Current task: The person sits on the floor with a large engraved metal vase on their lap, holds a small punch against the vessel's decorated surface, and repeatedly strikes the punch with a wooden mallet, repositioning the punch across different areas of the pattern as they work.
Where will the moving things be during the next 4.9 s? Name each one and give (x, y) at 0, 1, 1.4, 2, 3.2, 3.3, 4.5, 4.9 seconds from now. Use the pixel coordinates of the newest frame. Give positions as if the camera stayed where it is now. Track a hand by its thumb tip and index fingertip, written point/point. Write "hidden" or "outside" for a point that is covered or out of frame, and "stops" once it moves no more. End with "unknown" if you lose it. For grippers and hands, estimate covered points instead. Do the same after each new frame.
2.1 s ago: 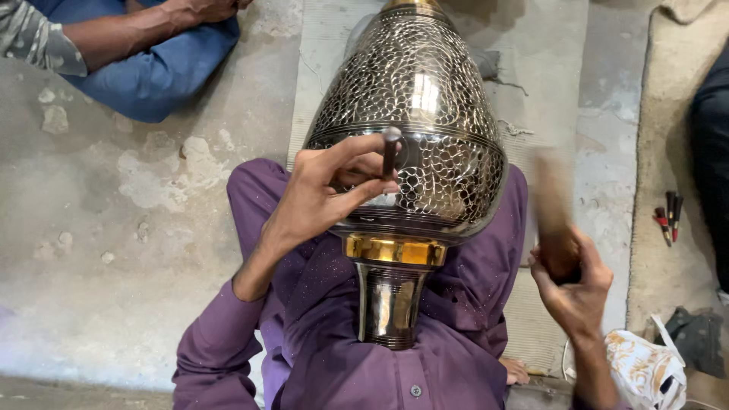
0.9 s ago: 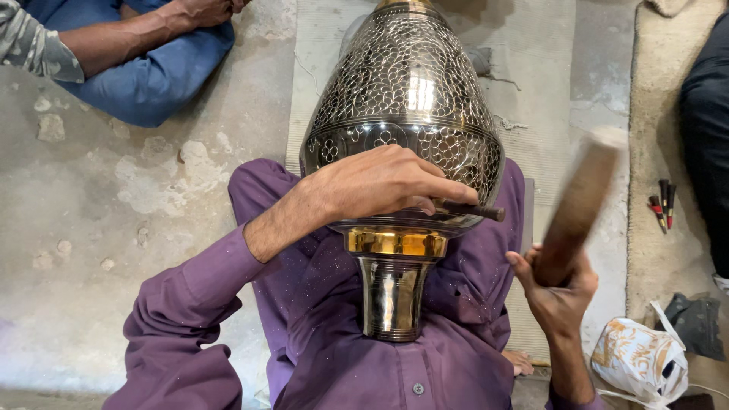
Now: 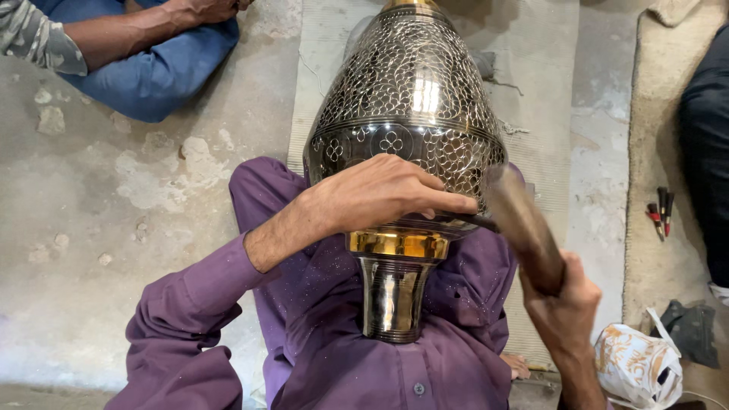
wooden mallet stick: (529, 237) (511, 221) (627, 266) (533, 174) (511, 188) (541, 193) (491, 214) (525, 257)
small metal punch: (469, 219) (467, 216) (465, 214) (430, 175) (421, 190) (431, 187) (452, 201) (455, 225)
left hand: (430, 201)/(483, 199) (426, 200)/(477, 196) (422, 196)/(475, 196) (410, 193)/(424, 158) (406, 203)/(428, 171) (409, 204)/(435, 174) (416, 205)/(461, 187) (410, 203)/(461, 207)
right hand: (519, 266)/(544, 256) (517, 264)/(538, 243) (551, 260)/(571, 257) (582, 224)/(565, 151) (586, 224)/(575, 183) (556, 217)/(573, 183) (510, 252)/(525, 223) (530, 247)/(550, 242)

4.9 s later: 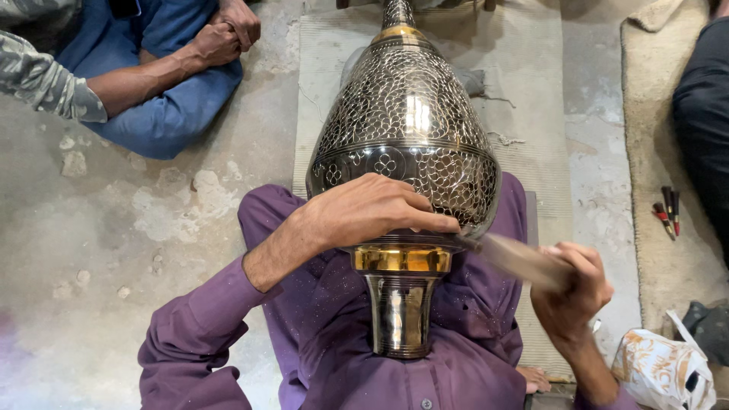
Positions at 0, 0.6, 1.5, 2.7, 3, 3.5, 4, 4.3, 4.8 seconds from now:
wooden mallet stick: (533, 265) (584, 253) (483, 162) (496, 167) (496, 114) (509, 72) (433, 97) (389, 110) (356, 168)
small metal punch: (458, 237) (452, 221) (403, 191) (378, 207) (389, 177) (393, 176) (386, 177) (369, 185) (364, 205)
left hand: (412, 219)/(462, 219) (407, 213)/(455, 202) (398, 206)/(398, 175) (387, 213)/(367, 192) (396, 197)/(383, 160) (399, 198)/(389, 157) (396, 198)/(384, 167) (392, 198)/(373, 179) (385, 208)/(363, 197)
right hand: (537, 254)/(556, 248) (548, 243)/(566, 229) (565, 171)/(514, 129) (532, 164)/(472, 132) (550, 155)/(529, 89) (552, 137)/(534, 66) (502, 119)/(456, 52) (471, 127)/(418, 67) (415, 148)/(347, 127)

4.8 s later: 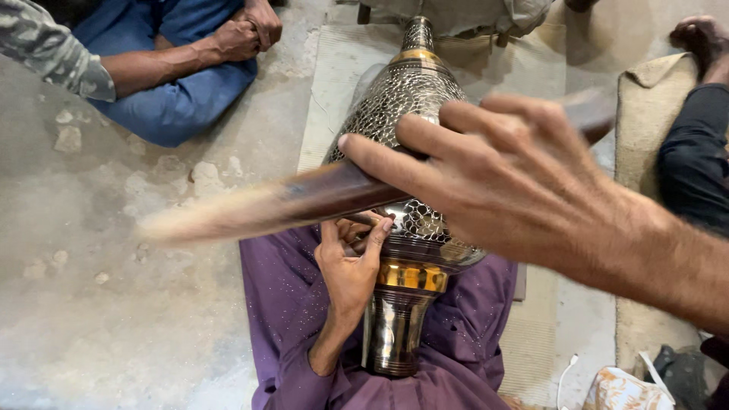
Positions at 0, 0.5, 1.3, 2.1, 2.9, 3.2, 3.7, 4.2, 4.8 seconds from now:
wooden mallet stick: (370, 182) (394, 170) (453, 137) (480, 145) (519, 206) (527, 243) (537, 204) (520, 196) (507, 158)
small metal punch: (364, 218) (357, 217) (365, 212) (374, 195) (439, 222) (436, 228) (434, 211) (421, 189) (407, 184)
left hand: (385, 222)/(365, 209) (384, 225)/(365, 211) (385, 216)/(363, 211) (393, 213)/(373, 187) (410, 236)/(445, 214) (410, 236)/(444, 221) (408, 228)/(433, 197) (407, 212)/(421, 174) (403, 207)/(407, 168)
right hand: (430, 169)/(368, 142) (429, 169)/(382, 134) (465, 140)/(397, 117) (515, 146)/(478, 110) (555, 241)/(553, 200) (553, 254)/(562, 234) (585, 218)/(579, 187) (564, 231)/(546, 181) (561, 185)/(536, 135)

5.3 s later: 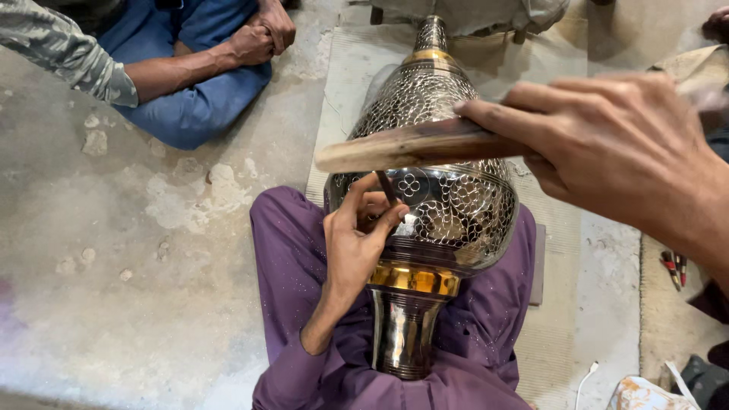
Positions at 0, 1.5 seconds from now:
wooden mallet stick: (484, 137) (415, 108)
small metal punch: (387, 190) (372, 188)
right hand: (528, 140)/(477, 103) (490, 135)/(441, 63)

